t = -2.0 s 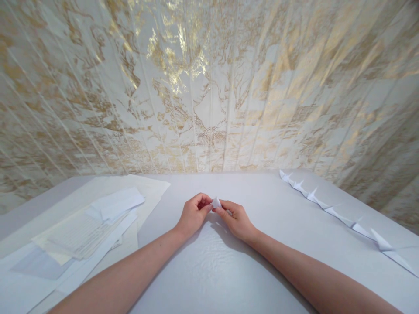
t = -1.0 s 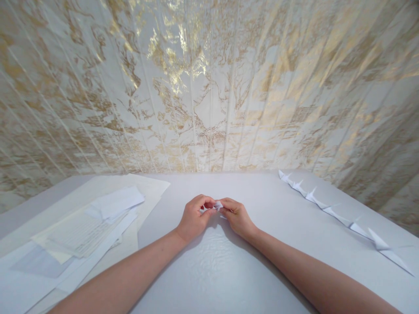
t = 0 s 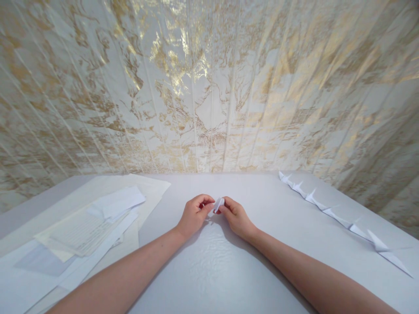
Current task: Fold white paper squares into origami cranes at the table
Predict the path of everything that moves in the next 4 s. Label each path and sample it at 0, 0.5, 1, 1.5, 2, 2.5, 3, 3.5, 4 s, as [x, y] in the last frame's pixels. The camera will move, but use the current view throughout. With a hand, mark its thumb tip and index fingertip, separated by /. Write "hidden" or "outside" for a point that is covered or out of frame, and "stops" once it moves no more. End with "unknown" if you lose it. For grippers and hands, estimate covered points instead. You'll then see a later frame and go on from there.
right hand: [219, 206]/[216, 211] [218, 206]/[215, 209] [219, 207]/[217, 205] [215, 210]/[217, 209] [216, 215]/[218, 216] [219, 212]/[218, 213] [216, 213]/[219, 215] [216, 211]/[221, 213] [219, 208]/[223, 212]

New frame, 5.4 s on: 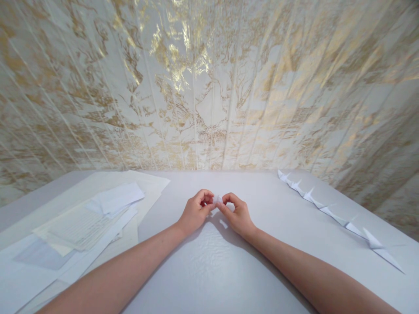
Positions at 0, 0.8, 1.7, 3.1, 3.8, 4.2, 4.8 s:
left hand: [215, 205]/[213, 200] [215, 204]/[214, 206] [214, 202]/[215, 207] [215, 203]/[215, 205] [213, 204]/[214, 206] [210, 205]/[213, 207] [211, 206]/[210, 208]

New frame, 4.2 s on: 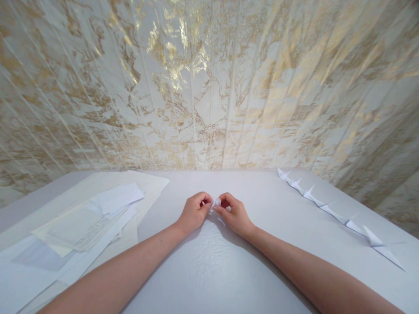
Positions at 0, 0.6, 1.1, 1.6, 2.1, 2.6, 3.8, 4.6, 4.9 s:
left hand: [210, 205]/[212, 207] [211, 205]/[209, 207] [211, 205]/[209, 206] [213, 204]/[210, 206] [216, 204]/[210, 207] [218, 209]/[212, 206] stops

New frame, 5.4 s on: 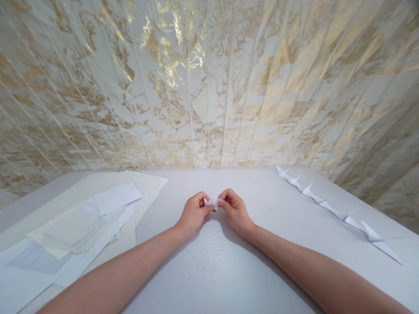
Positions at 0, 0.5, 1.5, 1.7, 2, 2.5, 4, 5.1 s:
left hand: [217, 207]/[210, 205] [217, 206]/[209, 204] [219, 206]/[213, 204] [219, 207]/[212, 206] [217, 205]/[212, 205] [216, 208]/[213, 206] [207, 200]/[206, 203] [207, 205]/[209, 204]
right hand: [218, 202]/[222, 203] [218, 201]/[222, 203] [220, 204]/[220, 207] [219, 205]/[220, 208] stops

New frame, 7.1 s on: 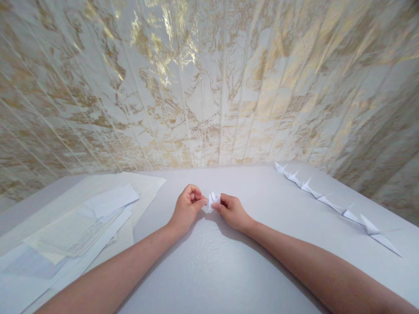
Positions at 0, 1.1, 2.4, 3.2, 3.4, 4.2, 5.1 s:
left hand: [207, 201]/[200, 196] [212, 208]/[208, 207] [210, 201]/[206, 206] [212, 199]/[210, 204] [211, 200]/[209, 202] [206, 200]/[206, 202] [207, 203]/[204, 207]

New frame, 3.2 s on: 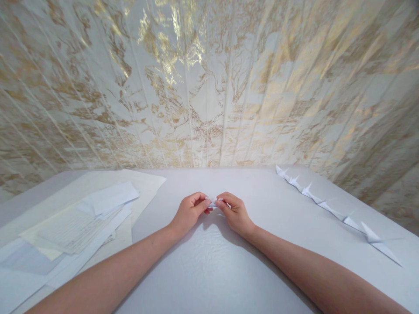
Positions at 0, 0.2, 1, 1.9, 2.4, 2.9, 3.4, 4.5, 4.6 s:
left hand: [212, 200]/[211, 205] [212, 201]/[210, 203] [207, 201]/[207, 202] [207, 204]/[205, 207] [208, 205]/[204, 206] [210, 203]/[206, 202] [205, 206]/[202, 200] [205, 199]/[204, 199] [202, 191]/[202, 193]
right hand: [216, 200]/[215, 208] [215, 202]/[214, 208] [214, 203]/[217, 206] [214, 204]/[217, 210] [213, 204]/[218, 210] [213, 204]/[218, 209] [210, 208]/[214, 212] stops

